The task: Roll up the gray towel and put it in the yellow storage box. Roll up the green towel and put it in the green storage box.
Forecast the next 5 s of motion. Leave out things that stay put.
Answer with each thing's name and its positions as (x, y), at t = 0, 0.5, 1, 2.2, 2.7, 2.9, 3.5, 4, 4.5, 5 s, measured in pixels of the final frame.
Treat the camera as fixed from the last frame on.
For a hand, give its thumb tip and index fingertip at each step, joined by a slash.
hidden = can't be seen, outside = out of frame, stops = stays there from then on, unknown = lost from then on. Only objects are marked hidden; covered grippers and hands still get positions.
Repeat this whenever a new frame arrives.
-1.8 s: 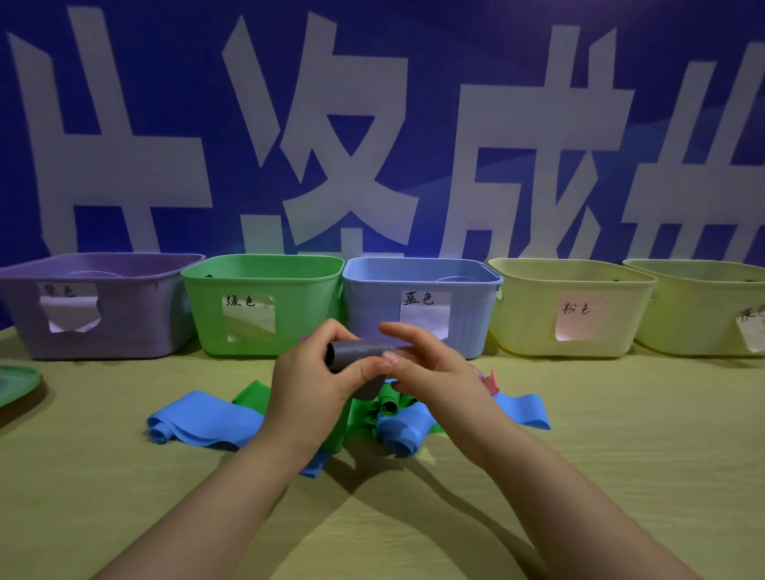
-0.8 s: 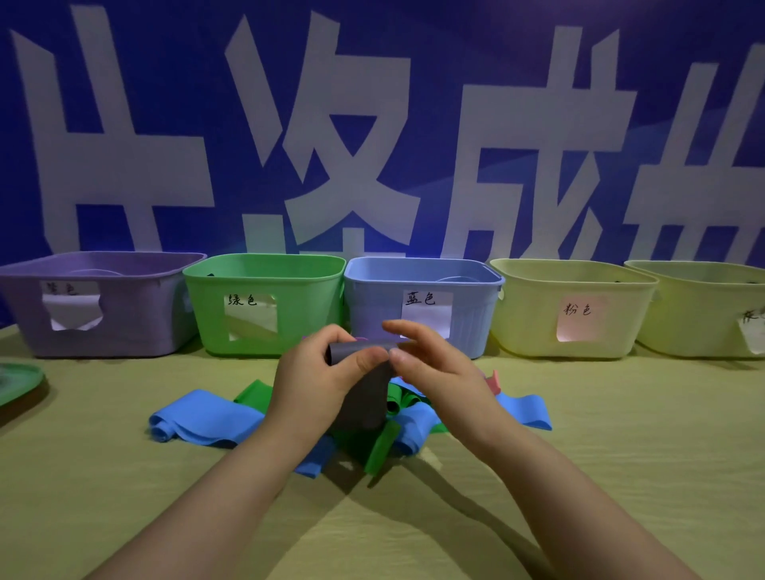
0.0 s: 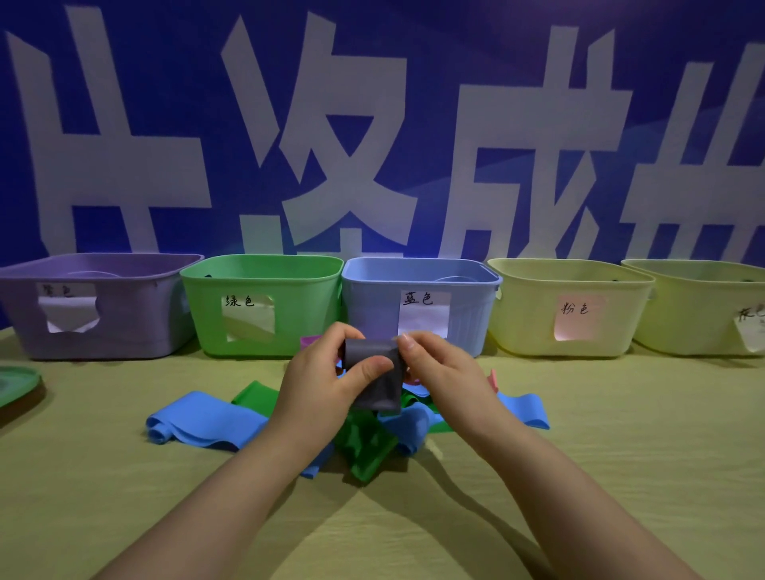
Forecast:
gray towel: (373, 366) (376, 358) (365, 352) (714, 315) (734, 272) (714, 263) hidden hidden hidden hidden
left hand: (392, 354)/(365, 352) (396, 373)/(376, 344) (387, 342)/(356, 356) (722, 329)/(705, 311) (734, 278)/(724, 265) (714, 267)/(707, 248) (739, 255)/(739, 254) (593, 290)/(565, 297) (397, 378)/(390, 379) (375, 374)/(381, 375)
right hand: (394, 335)/(385, 354) (395, 338)/(388, 365) (378, 357)/(372, 343) (720, 326)/(721, 298) (744, 278)/(744, 256) (722, 266)/(719, 248) (716, 247)/(692, 251) (549, 275)/(542, 312) (384, 358)/(399, 398) (381, 387)/(373, 388)

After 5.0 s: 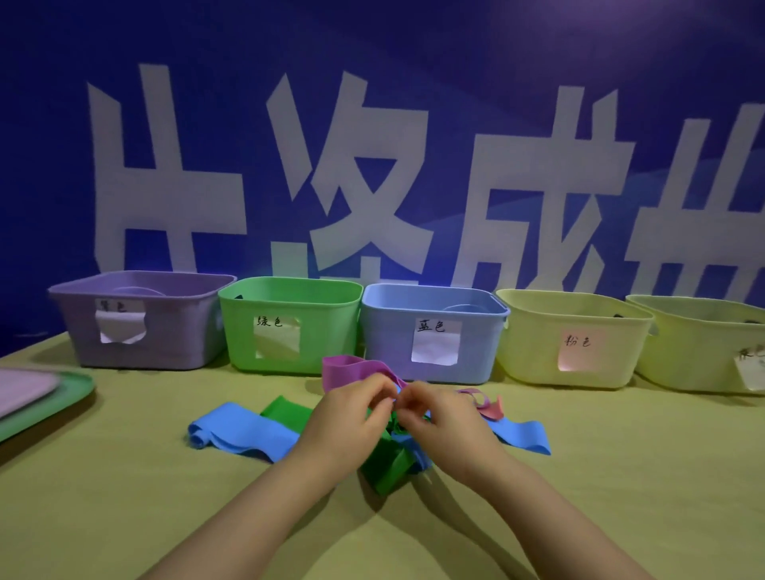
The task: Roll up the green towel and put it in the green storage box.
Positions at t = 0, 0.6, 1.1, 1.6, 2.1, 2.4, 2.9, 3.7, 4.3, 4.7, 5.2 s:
green towel: (386, 464) (389, 462) (395, 413) (389, 423) (388, 424) (385, 417) (392, 415) (392, 412) (396, 408) (394, 409) (401, 404)
left hand: (392, 396)/(397, 397) (407, 431)/(406, 418) (399, 416)/(406, 383) (395, 406)/(393, 408) (388, 393)/(380, 422) (411, 420)/(404, 406) (393, 401)/(396, 407) (394, 397)/(397, 381) (402, 401)/(400, 382) (409, 423)/(403, 399) (400, 402)/(407, 386)
right hand: (397, 407)/(389, 408) (396, 449)/(385, 426) (405, 401)/(404, 399) (393, 409)/(395, 411) (389, 411)/(389, 406) (396, 406)/(392, 412) (396, 405)/(397, 395) (393, 399)/(393, 389) (393, 393)/(399, 394) (397, 397)/(406, 408) (402, 399)/(398, 392)

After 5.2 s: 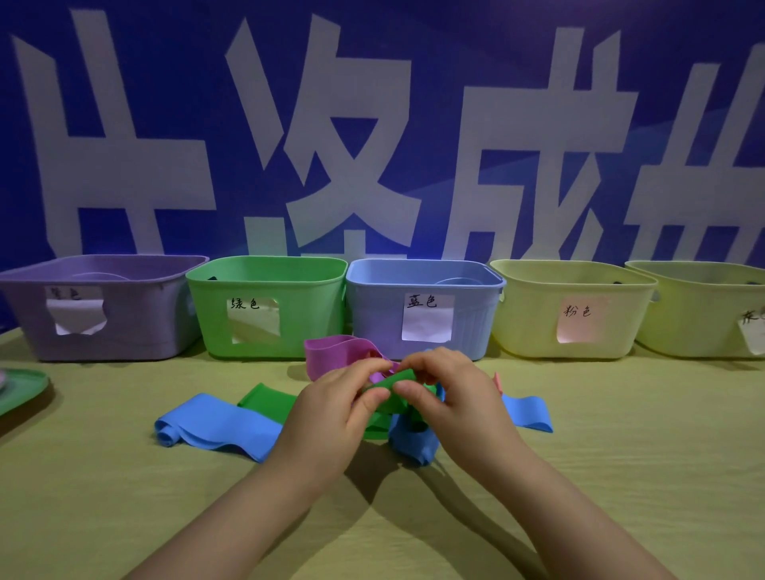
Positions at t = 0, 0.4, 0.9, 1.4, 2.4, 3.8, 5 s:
green towel: (390, 387) (387, 383) (387, 389) (402, 391) (414, 423) (398, 394) (387, 422)
green towel: (416, 419) (423, 390) (421, 425) (420, 432) (436, 401) (433, 434) (433, 434)
blue towel: (415, 441) (413, 441) (416, 447) (408, 437) (431, 446) (413, 441) (413, 441)
left hand: (388, 386)/(397, 368) (387, 382)/(390, 372) (397, 394)/(401, 376) (400, 396)/(409, 381) (406, 423)/(409, 411) (402, 402)/(401, 374) (400, 397)/(395, 376)
right hand: (391, 383)/(386, 375) (381, 387)/(386, 374) (383, 379)/(381, 369) (409, 385)/(409, 373) (425, 362)/(428, 328) (397, 396)/(402, 385) (396, 382)/(394, 389)

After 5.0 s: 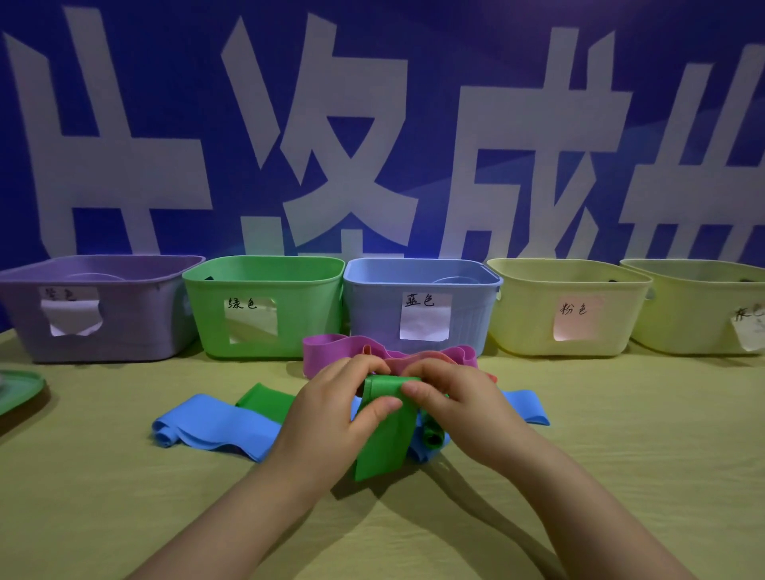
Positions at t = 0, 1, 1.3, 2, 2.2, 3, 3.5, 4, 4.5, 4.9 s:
green towel: (386, 421) (387, 393) (382, 389) (383, 383) (362, 361) (243, 268) hidden hidden hidden hidden
left hand: (399, 395)/(394, 375) (398, 394)/(389, 379) (398, 397)/(393, 375) (390, 389)/(379, 375) (362, 361)/(354, 357) (235, 266)/(238, 246) (260, 274)/(267, 254) (348, 339)/(347, 342) (412, 394)/(410, 397) (423, 419)/(421, 423)
right hand: (395, 381)/(393, 388) (386, 392)/(393, 378) (396, 371)/(389, 389) (398, 369)/(382, 381) (365, 375)/(363, 357) (249, 266)/(250, 247) (274, 261)/(272, 251) (346, 313)/(341, 317) (420, 373)/(401, 373) (446, 409)/(407, 409)

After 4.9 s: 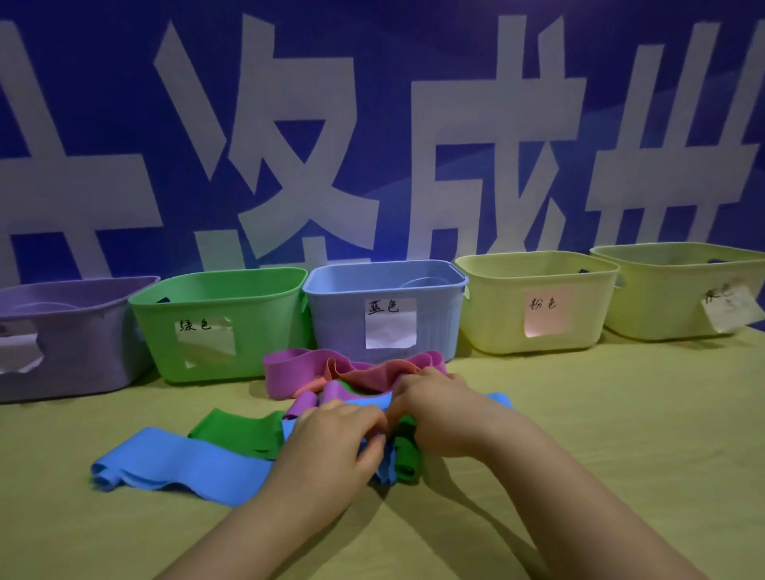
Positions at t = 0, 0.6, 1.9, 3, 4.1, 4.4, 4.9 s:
green towel: (406, 452) (376, 409) (319, 392) (358, 442) (358, 454) (359, 457) (362, 459)
left hand: (381, 438)/(381, 441) (376, 422)/(359, 398) (298, 382)/(306, 363) (363, 401)/(353, 337) (339, 377)/(343, 370) (335, 370)/(338, 381) (347, 384)/(349, 376)
right hand: (409, 423)/(370, 425) (377, 399)/(377, 384) (335, 402)/(343, 355) (350, 366)/(355, 346) (347, 373)/(343, 365) (349, 368)/(354, 379) (344, 372)/(343, 375)

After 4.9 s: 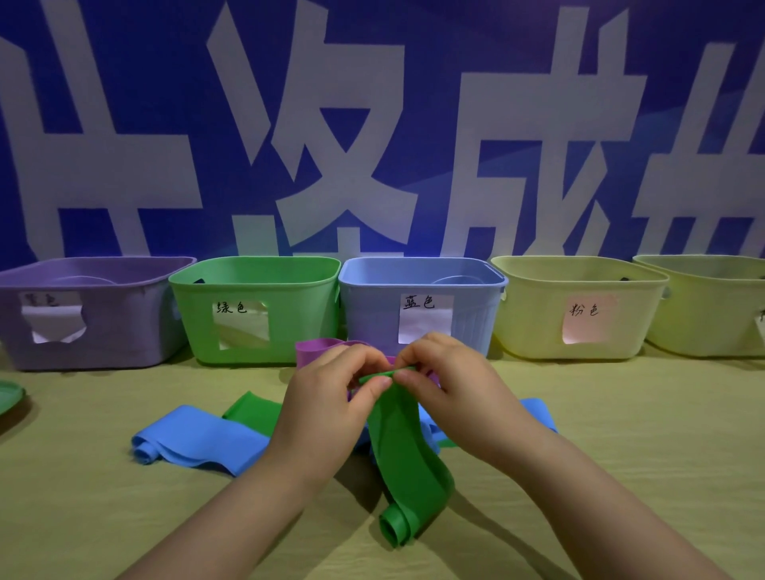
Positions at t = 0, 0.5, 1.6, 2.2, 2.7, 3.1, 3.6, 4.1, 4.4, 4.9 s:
green towel: (406, 454) (403, 453) (414, 455) (403, 449) (399, 443) (392, 435) (393, 433) (409, 433) (394, 424) (396, 421)
left hand: (391, 378)/(394, 370) (386, 366)/(386, 373) (387, 383)/(389, 382) (393, 384)/(391, 382) (402, 377)/(392, 372) (386, 371)/(384, 372) (396, 374)/(387, 354) (398, 368)/(395, 365) (393, 374)/(386, 351) (395, 384)/(391, 355)
right hand: (388, 365)/(386, 368) (386, 366)/(386, 375) (390, 385)/(388, 365) (392, 371)/(392, 373) (390, 367)/(388, 371) (383, 371)/(390, 378) (393, 358)/(400, 380) (387, 367)/(391, 368) (388, 355)/(395, 380) (394, 355)/(401, 375)

